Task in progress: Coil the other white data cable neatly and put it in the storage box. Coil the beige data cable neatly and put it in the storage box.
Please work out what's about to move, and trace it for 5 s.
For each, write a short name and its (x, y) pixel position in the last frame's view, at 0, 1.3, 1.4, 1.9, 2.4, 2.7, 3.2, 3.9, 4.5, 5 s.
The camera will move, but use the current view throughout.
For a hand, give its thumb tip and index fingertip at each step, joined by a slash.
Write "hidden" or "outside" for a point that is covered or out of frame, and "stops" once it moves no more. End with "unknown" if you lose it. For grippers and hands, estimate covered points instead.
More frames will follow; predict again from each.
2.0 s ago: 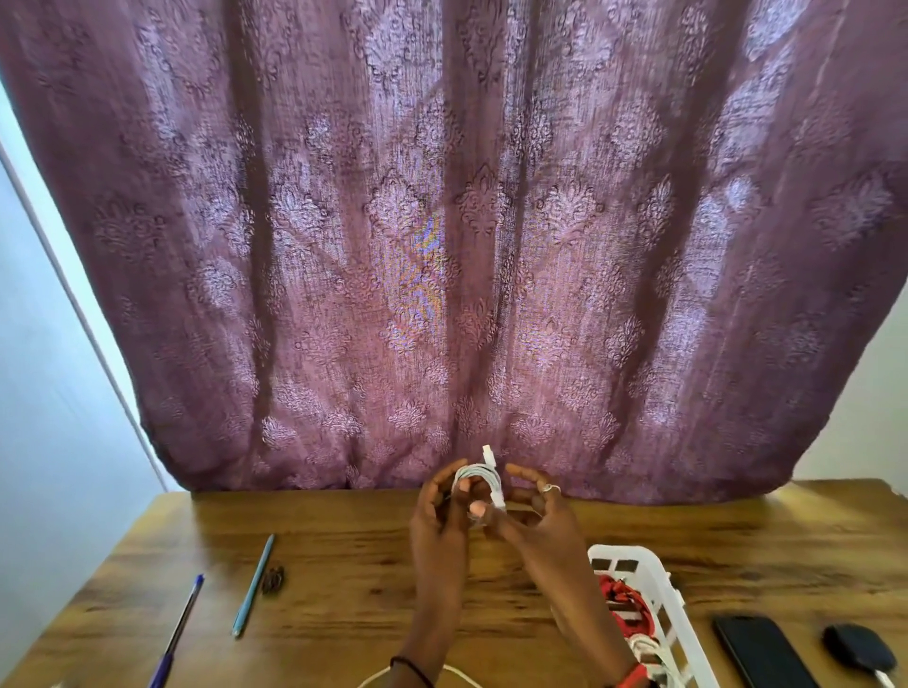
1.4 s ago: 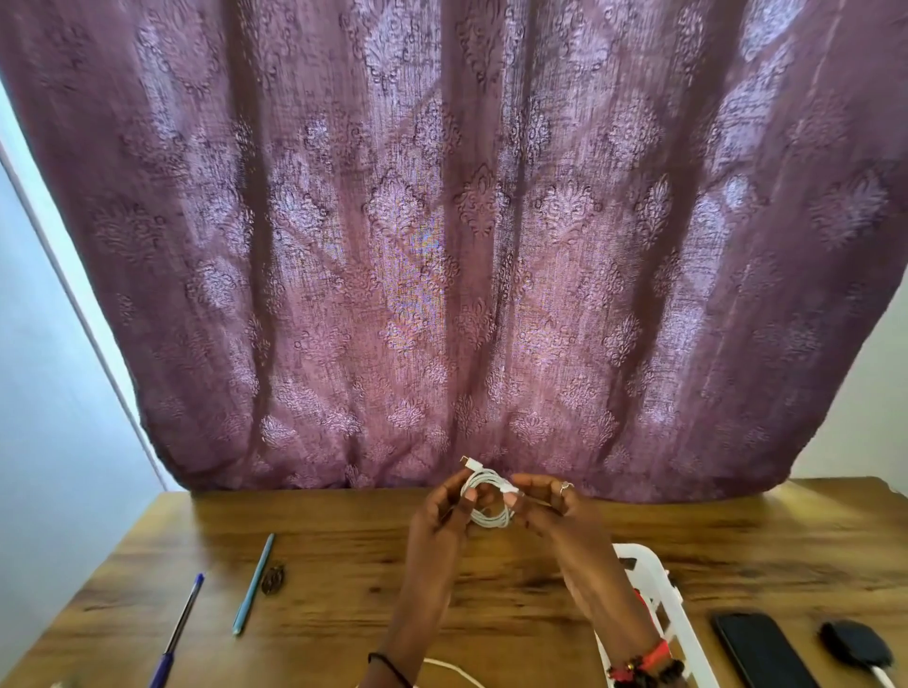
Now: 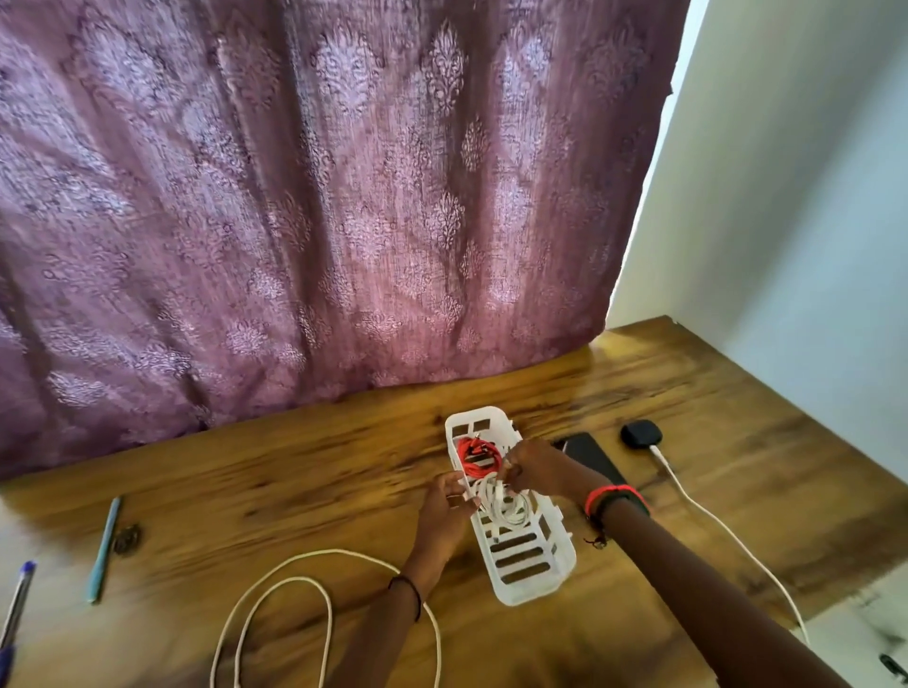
beige data cable: (319, 589) (319, 589) (319, 589) (319, 589) (319, 589) (290, 652) (254, 531) (288, 485) (279, 376) (299, 350)
left hand: (484, 498)/(466, 478) (473, 488)/(466, 473) (468, 486)/(463, 473) (370, 527)/(377, 513) (232, 635)/(218, 634) (220, 621)/(221, 628) (190, 506)/(223, 505) (267, 383)/(289, 377) (265, 320)/(282, 305) (326, 349)/(341, 353)
right hand: (515, 483)/(504, 481) (503, 458)/(505, 466) (498, 448)/(498, 459) (395, 477)/(386, 473) (261, 584)/(259, 583) (238, 593)/(223, 590) (250, 447)/(256, 444) (292, 388)/(283, 379) (325, 386)/(335, 392) (356, 369)/(351, 367)

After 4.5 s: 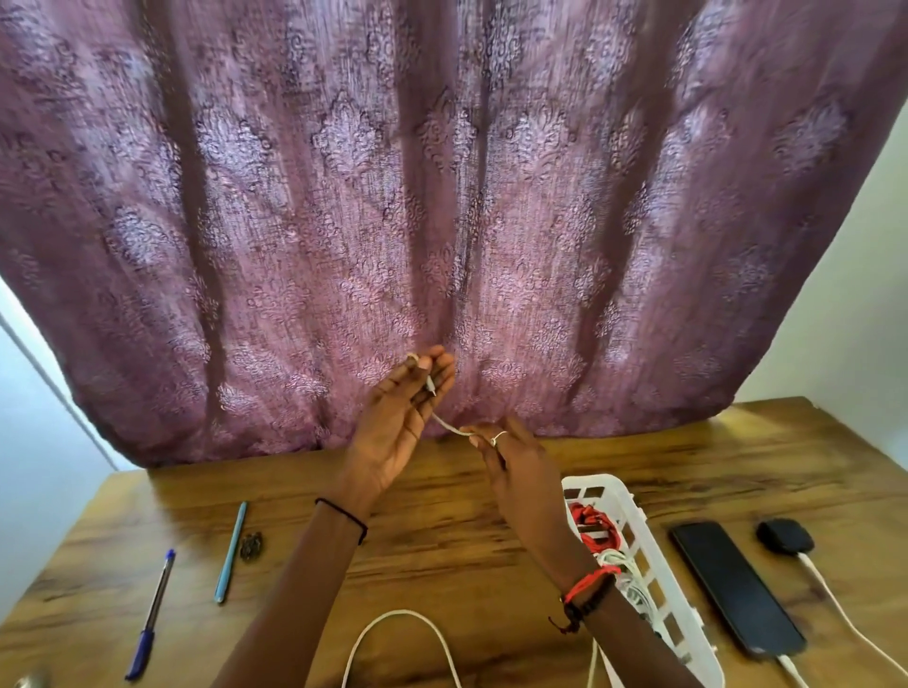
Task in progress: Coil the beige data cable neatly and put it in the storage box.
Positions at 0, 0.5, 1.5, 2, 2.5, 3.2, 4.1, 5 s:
beige data cable: (451, 427) (470, 404) (476, 429) (442, 398) (447, 379) (429, 418) (401, 376) (418, 378)
left hand: (427, 365)/(443, 352) (481, 401)/(489, 404) (454, 402)/(475, 403) (422, 366)/(444, 344) (453, 377)/(467, 376) (433, 412)/(446, 410) (389, 334)/(406, 315) (422, 374)/(422, 374)
right hand: (474, 437)/(475, 442) (505, 424)/(497, 421) (477, 391)/(470, 386) (456, 425)/(457, 435) (460, 442)/(457, 432) (449, 390)/(440, 384) (422, 391)/(415, 412) (462, 401)/(447, 388)

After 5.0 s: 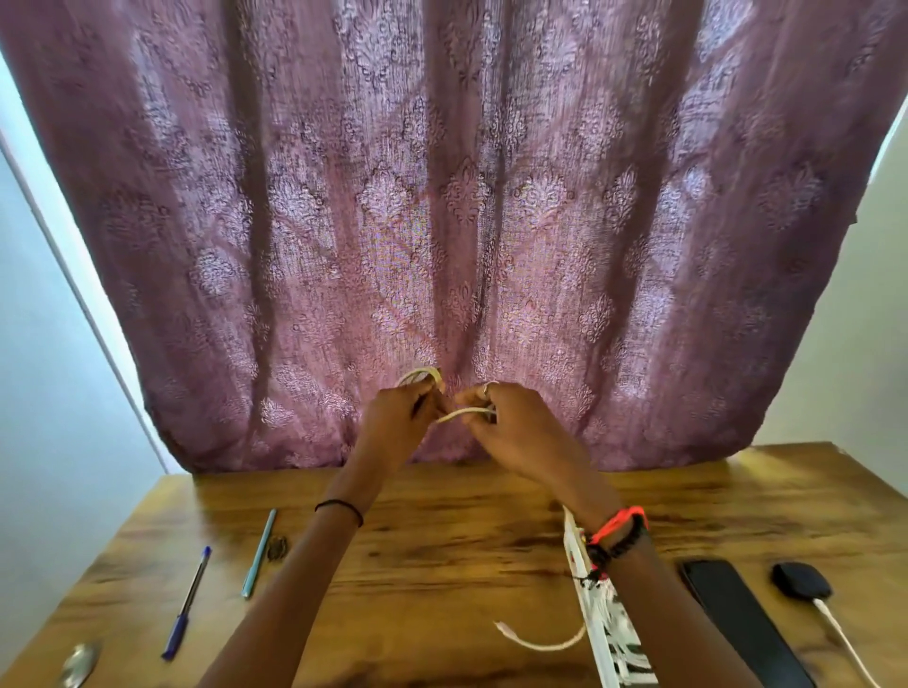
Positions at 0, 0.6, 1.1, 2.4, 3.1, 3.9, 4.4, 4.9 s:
beige data cable: (428, 390) (465, 406) (452, 383) (491, 463) (523, 469) (536, 456) (532, 436) (520, 443)
left hand: (434, 392)/(436, 393) (462, 394)/(481, 397) (441, 360)/(458, 341) (503, 450)/(521, 460) (529, 451)/(552, 454) (528, 434)/(534, 442) (516, 410)/(535, 416) (503, 413)/(522, 416)
right hand: (467, 414)/(455, 404) (487, 381)/(480, 372) (481, 411)/(476, 410) (519, 413)/(504, 409) (529, 462)/(520, 449) (563, 464)/(533, 423) (553, 429)/(555, 410) (557, 428)/(541, 421)

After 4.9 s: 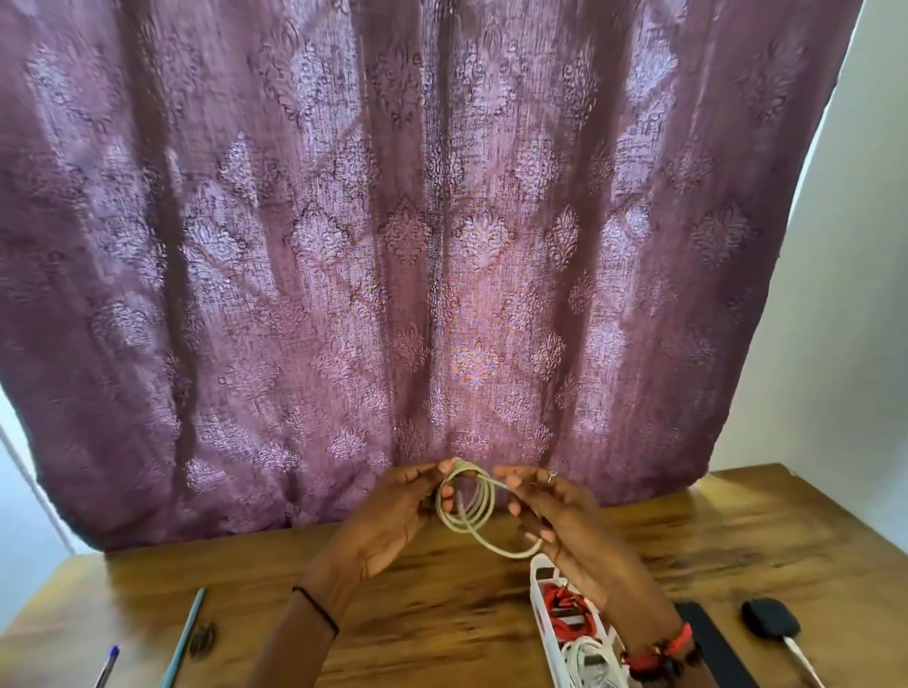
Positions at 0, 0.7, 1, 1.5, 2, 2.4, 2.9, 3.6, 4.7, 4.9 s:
beige data cable: (471, 504) (476, 497) (488, 511) (490, 510) (480, 512) (483, 518) (475, 515) (426, 511) (435, 530) (431, 535)
left hand: (452, 468)/(473, 472) (450, 479)/(460, 476) (472, 508)/(493, 502) (481, 506)/(498, 499) (455, 500)/(470, 490) (459, 512)/(472, 504) (454, 508)/(458, 511) (401, 512)/(408, 496) (428, 546)/(434, 529) (419, 542)/(434, 537)
right hand: (509, 484)/(493, 477) (515, 489)/(513, 488) (497, 508)/(510, 522) (511, 500)/(512, 507) (485, 505)/(511, 465) (482, 524)/(494, 478) (502, 517)/(497, 517) (462, 525)/(451, 517) (446, 520)/(443, 515) (442, 525)/(447, 504)

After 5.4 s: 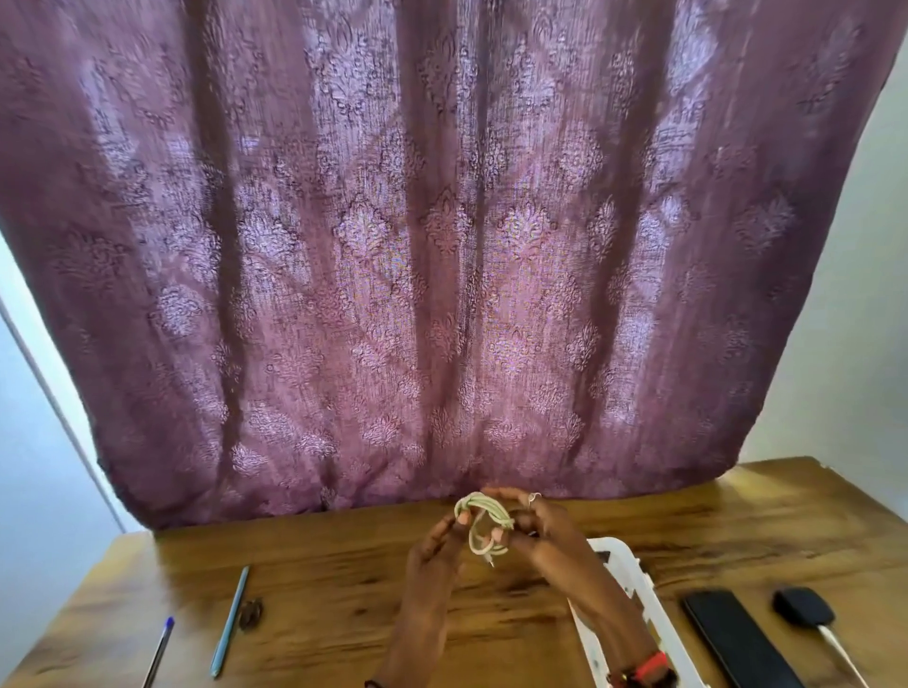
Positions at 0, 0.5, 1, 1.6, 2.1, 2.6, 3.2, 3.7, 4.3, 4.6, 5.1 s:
beige data cable: (484, 523) (508, 517) (491, 507) (484, 532) (480, 526) (473, 520) (486, 521) (493, 531) (639, 630) outside outside
left hand: (469, 523)/(478, 515) (490, 527)/(499, 516) (492, 527)/(487, 523) (519, 560)/(498, 528) (470, 532)/(475, 526) (467, 527)/(478, 530) (479, 536)/(486, 532) (506, 554)/(511, 539) (597, 647)/(594, 621) (605, 629)/(588, 614) (611, 653)/(584, 613)
right hand: (493, 537)/(482, 498) (496, 533)/(495, 499) (528, 512)/(534, 506) (499, 528)/(503, 517) (486, 526)/(493, 497) (469, 530)/(481, 494) (474, 533)/(502, 480) (505, 532)/(518, 520) (661, 623)/(645, 601) (682, 668)/(655, 667) (667, 675)/(652, 656)

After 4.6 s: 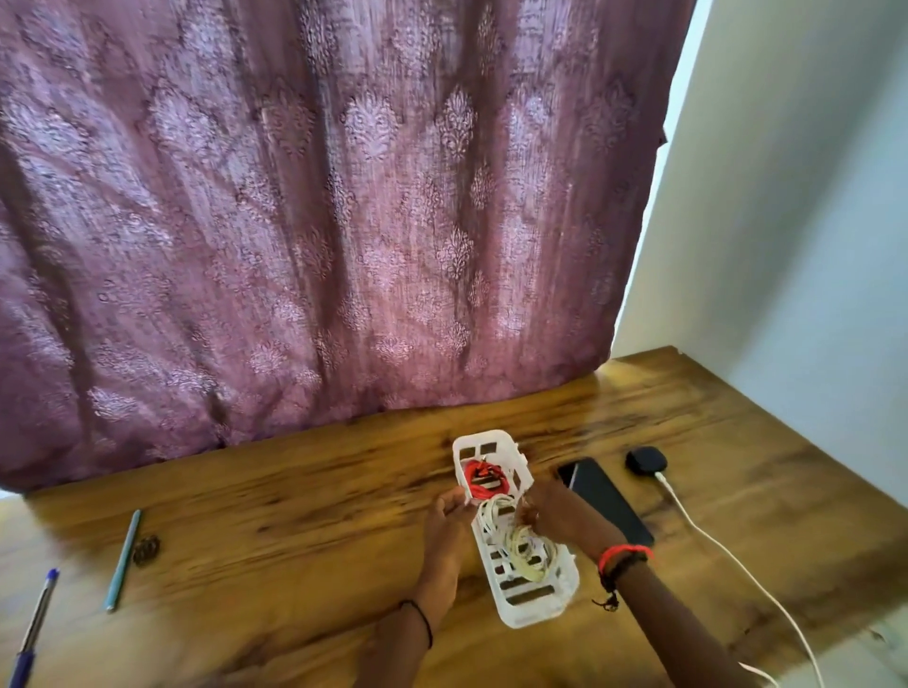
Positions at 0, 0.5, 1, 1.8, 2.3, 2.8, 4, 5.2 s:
white data cable: (508, 536) (508, 536) (508, 536) (508, 536) (515, 536) (557, 567) (765, 453) (739, 385)
beige data cable: (529, 552) (527, 562) (522, 578) (522, 578) (517, 588) (564, 629) (768, 491) (749, 410)
white plastic storage box: (514, 528) (514, 528) (514, 528) (517, 523) (518, 531) (568, 566) (778, 443) (746, 376)
left hand: (479, 501)/(469, 492) (487, 519)/(468, 493) (485, 514)/(468, 490) (473, 499)/(486, 497) (475, 501)/(487, 505) unknown
right hand: (539, 518)/(520, 522) (529, 525)/(520, 515) (529, 543)/(522, 523) (547, 485)/(528, 495) (538, 498)/(525, 492) (581, 528)/(571, 518) (784, 433)/(770, 419) (751, 392)/(746, 387)

